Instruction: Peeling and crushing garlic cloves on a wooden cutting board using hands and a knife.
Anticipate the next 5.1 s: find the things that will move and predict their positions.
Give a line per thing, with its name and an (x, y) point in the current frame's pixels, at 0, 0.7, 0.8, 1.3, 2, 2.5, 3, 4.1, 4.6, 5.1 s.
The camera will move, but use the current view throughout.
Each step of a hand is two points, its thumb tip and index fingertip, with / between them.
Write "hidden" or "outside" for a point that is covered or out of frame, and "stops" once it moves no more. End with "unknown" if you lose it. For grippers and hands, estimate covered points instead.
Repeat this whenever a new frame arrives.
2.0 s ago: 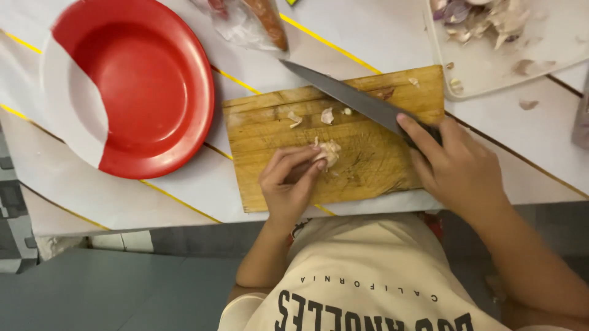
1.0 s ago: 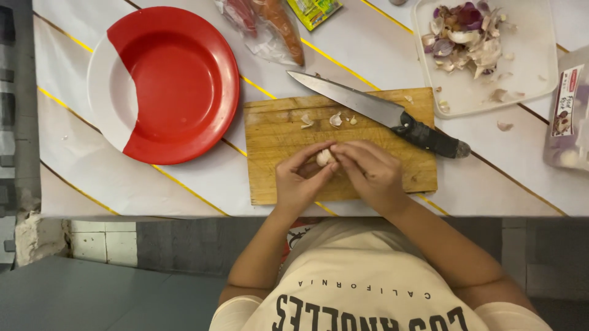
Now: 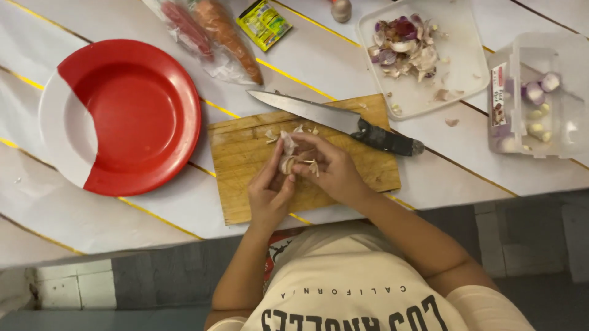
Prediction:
large kitchen knife with black handle: (337, 119) (337, 119) (337, 119) (337, 119) (337, 119) (337, 119) (337, 119) (337, 119) (338, 121) (343, 137)
partial garlic bulb: (296, 165) (299, 162) (300, 162) (300, 163) (307, 165) (309, 161) (315, 147) (309, 134) stops
single garlic clove: hidden hidden hidden hidden hidden hidden hidden (295, 161) (290, 174) (290, 172)
left hand: (293, 172)/(280, 143) (296, 172)/(286, 149) (295, 171)/(287, 148) (287, 166)/(281, 145) (298, 170)/(298, 144) (297, 167)/(299, 141) (290, 164)/(291, 138) (293, 166)/(292, 156) (294, 178)/(284, 170) (293, 179)/(289, 178)
right hand: (289, 168)/(292, 139) (298, 157)/(290, 153) (297, 156)/(289, 154) (291, 175)/(286, 150) (296, 175)/(298, 159) (309, 163)/(302, 155) (311, 151)/(300, 137) (298, 163)/(299, 158) (364, 155)/(355, 122) (374, 182)/(364, 151)

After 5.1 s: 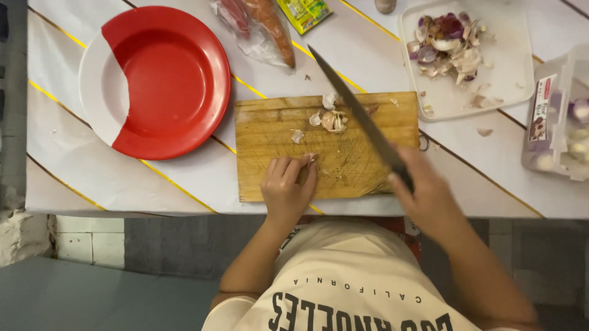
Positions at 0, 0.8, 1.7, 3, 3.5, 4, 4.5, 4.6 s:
large kitchen knife with black handle: (370, 129) (344, 174) (384, 122) (382, 128) stops
single garlic clove: (311, 157) (310, 154) (314, 155) (333, 170) (298, 153) (319, 155) (327, 162) (328, 162)
left hand: (312, 165)/(309, 163) (310, 154)/(306, 167) (315, 163)/(309, 163) (336, 174)/(330, 160) (293, 156)/(294, 146) (313, 158)/(316, 145) (332, 169)/(328, 148) (332, 170)/(329, 149)
right hand: (395, 178)/(390, 145) (373, 223)/(364, 184) (388, 164)/(387, 129) (343, 171)/(343, 172) (401, 128)/(401, 126) (413, 100)/(414, 99) (329, 165)/(330, 159) (328, 166)/(330, 160)

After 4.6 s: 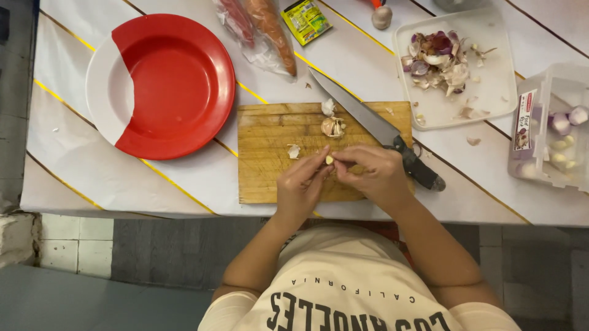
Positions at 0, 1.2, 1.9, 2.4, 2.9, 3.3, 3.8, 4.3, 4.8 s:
single garlic clove: (329, 159) (335, 169) (320, 158) (336, 168) (340, 164) (342, 170) stops
left hand: (333, 168)/(330, 147) (336, 172)/(337, 157) (323, 166)/(323, 148) (343, 176)/(332, 155) (337, 171)/(332, 160) (341, 175)/(338, 165) (340, 174)/(336, 159) (339, 174)/(328, 157) (341, 181)/(330, 167)
right hand: (330, 163)/(332, 157) (334, 164)/(340, 167) (427, 109)/(435, 103) (339, 170)/(338, 163) (342, 172)/(345, 161) (347, 170)/(346, 170) (347, 168)/(348, 164) (347, 168)/(348, 165) (345, 173)/(345, 164)

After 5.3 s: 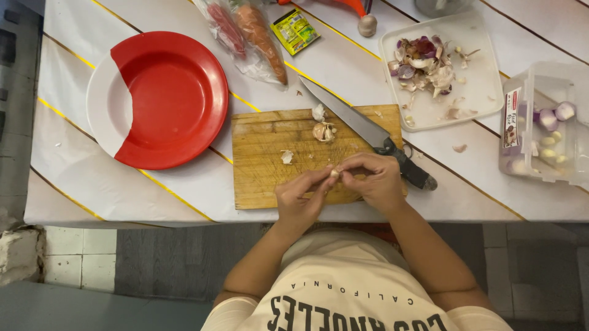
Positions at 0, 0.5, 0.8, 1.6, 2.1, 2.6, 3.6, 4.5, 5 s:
single garlic clove: (334, 173) (332, 170) (337, 173) (333, 170) (320, 166) (325, 167) (329, 169) (334, 175) (336, 173)
left hand: (334, 179)/(330, 167) (332, 178)/(326, 167) (334, 178)/(332, 170) (335, 177)/(330, 165) (317, 168)/(321, 158) (325, 170)/(325, 160) (335, 174)/(330, 167) (336, 179)/(333, 172) (337, 177)/(336, 171)
right hand: (337, 172)/(339, 168) (335, 176)/(336, 168) (335, 171)/(338, 169) (338, 174)/(339, 168) (342, 167)/(345, 164) (458, 84)/(450, 75) (330, 170)/(331, 169) (337, 176)/(337, 176) (339, 169)/(340, 168)

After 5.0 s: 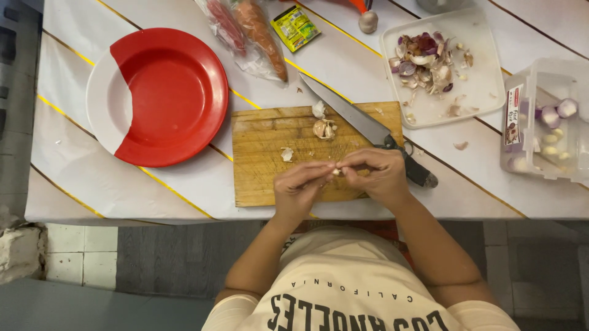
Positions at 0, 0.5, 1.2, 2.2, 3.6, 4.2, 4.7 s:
single garlic clove: (337, 171) (330, 171) (330, 172) (325, 169) (323, 161) (323, 160) (330, 165)
left hand: (338, 175)/(336, 169) (332, 176)/(326, 164) (329, 174)/(327, 168) (327, 173)/(323, 158) (324, 166)/(320, 153) (323, 165)/(325, 151) (332, 175)/(322, 163)

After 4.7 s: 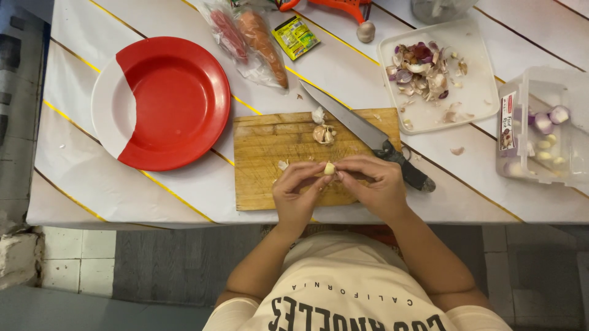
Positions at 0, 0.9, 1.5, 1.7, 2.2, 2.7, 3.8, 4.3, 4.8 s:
left hand: (332, 178)/(322, 166) (335, 182)/(329, 174) (336, 180)/(330, 177) (335, 181)/(328, 168) (331, 182)/(323, 166) (332, 183)/(318, 165) (330, 183)/(321, 169) stops
right hand: (337, 172)/(334, 166) (338, 173)/(337, 169) (335, 175)/(336, 172) (338, 172)/(338, 172) (341, 169)/(341, 170) (333, 179)/(336, 171) (447, 76)/(446, 67) (329, 174)/(329, 167) (332, 168)/(333, 166)

